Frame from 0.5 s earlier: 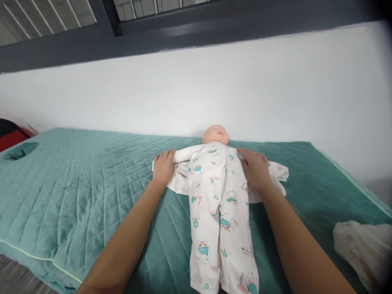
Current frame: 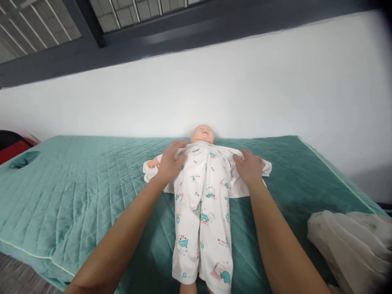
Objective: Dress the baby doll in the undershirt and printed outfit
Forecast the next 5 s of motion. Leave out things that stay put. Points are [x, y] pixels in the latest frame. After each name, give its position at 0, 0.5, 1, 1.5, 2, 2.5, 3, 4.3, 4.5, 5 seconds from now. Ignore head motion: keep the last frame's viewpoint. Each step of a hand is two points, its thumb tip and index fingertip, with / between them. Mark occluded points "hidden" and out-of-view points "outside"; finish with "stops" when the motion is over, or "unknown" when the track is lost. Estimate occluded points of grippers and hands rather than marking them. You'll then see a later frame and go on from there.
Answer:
baby doll: [203, 157] [200, 155] [197, 156] [188, 150] [183, 153] [191, 157] [192, 160] stops
teal-print baby pants: [203, 211] [203, 211] [203, 211] [203, 211] [203, 211] [203, 211] [203, 211] [190, 220] [191, 221] [191, 226]
white baby undershirt: [239, 181] [240, 179] [238, 179] [233, 175] [233, 177] [231, 180] stops
left hand: [181, 154]/[190, 145] [228, 161]/[231, 156] [228, 160]/[230, 157] [214, 147]/[219, 145] [208, 149]/[214, 147] [208, 151]/[210, 148] [180, 154]/[183, 145] [184, 156]/[182, 166] [181, 158]/[179, 171] [175, 161]/[176, 173]
right hand: [237, 156]/[236, 152] [239, 155]/[237, 152] [243, 157]/[241, 153] [250, 156]/[248, 150] [257, 152]/[262, 149] [222, 149]/[223, 142] [197, 157]/[202, 145] [200, 166]/[204, 168] [206, 175]/[207, 178] [209, 193]/[212, 201]

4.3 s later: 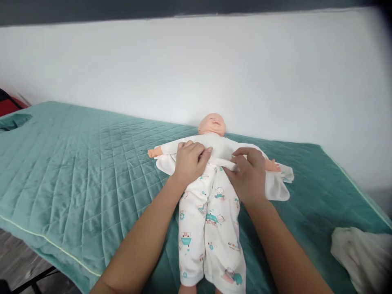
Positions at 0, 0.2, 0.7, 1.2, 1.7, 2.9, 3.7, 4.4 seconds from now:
teal-print baby pants: [211, 219] [211, 227] [211, 244] [210, 248] [213, 276] [214, 293] [205, 235] [212, 255]
left hand: [209, 149]/[203, 159] [204, 150]/[198, 163] [197, 152]/[194, 165] [194, 152]/[190, 168] [188, 186]/[179, 204] [196, 195]/[195, 191] [199, 171]/[201, 172] [203, 196]/[197, 208]
right hand: [225, 163]/[230, 166] [232, 173]/[234, 177] [234, 193]/[239, 203] [226, 201]/[230, 206] [228, 197]/[232, 201] [224, 213]/[231, 207] [222, 186]/[231, 183] [227, 193]/[231, 197]

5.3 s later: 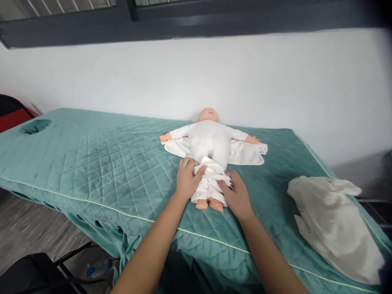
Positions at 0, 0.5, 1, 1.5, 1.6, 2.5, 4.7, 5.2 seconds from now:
baby doll: [209, 139] [209, 139] [209, 139] [209, 139] [209, 139] [209, 139] [129, 124] [121, 129]
teal-print baby pants: [209, 181] [209, 183] [210, 184] [209, 188] [208, 188] [217, 236] [166, 173] [166, 173]
left hand: [204, 166]/[200, 168] [199, 163]/[199, 171] [216, 221]/[205, 193] [206, 212]/[206, 186] [206, 211]/[206, 186] unknown
right hand: [219, 178]/[222, 181] [220, 177]/[221, 180] [223, 181]/[220, 178] [214, 212]/[221, 203] [215, 208]/[221, 202] [256, 217]/[255, 226] unknown

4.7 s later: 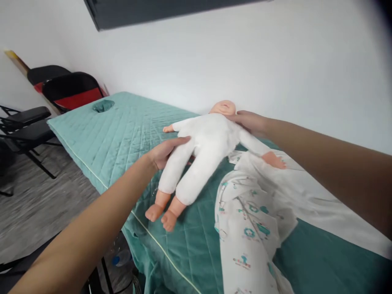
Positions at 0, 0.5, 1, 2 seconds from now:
baby doll: [207, 137] [187, 136] [189, 143] [189, 143]
teal-print baby pants: [248, 229] [248, 229] outside hidden
white baby undershirt: [306, 192] [306, 192] [354, 213] hidden
left hand: [191, 137]/[197, 146] [173, 137]/[169, 139] [299, 249]/[317, 243] unknown

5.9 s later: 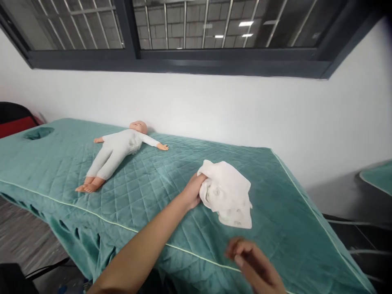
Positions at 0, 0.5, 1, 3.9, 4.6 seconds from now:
cream baby shirt with snaps: [225, 192] hidden hidden hidden [153, 204]
cream pale-print baby pants: hidden [207, 191] [219, 187] [309, 232] [309, 232]

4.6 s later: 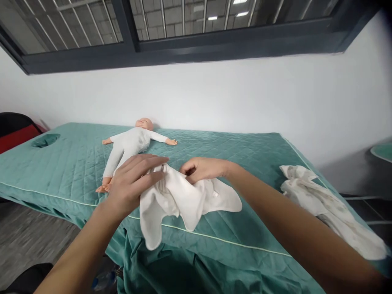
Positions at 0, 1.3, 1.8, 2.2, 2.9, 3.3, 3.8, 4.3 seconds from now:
cream baby shirt with snaps: [184, 198] [221, 168] [205, 180] [206, 178] [213, 171] [213, 172] [213, 168] [213, 166]
left hand: [158, 178]/[167, 177] [174, 147]/[172, 147] [189, 161]/[191, 156] [192, 161]/[188, 155] [199, 153]/[193, 150] [199, 150]/[191, 145] [197, 149]/[190, 145] [197, 146]/[190, 142]
right hand: [185, 182]/[182, 182] [316, 144]/[297, 133] [224, 170]/[220, 159] [217, 160]/[223, 151] [225, 160]/[235, 149] [223, 161]/[228, 155] [220, 154]/[228, 147] [221, 154]/[227, 146]

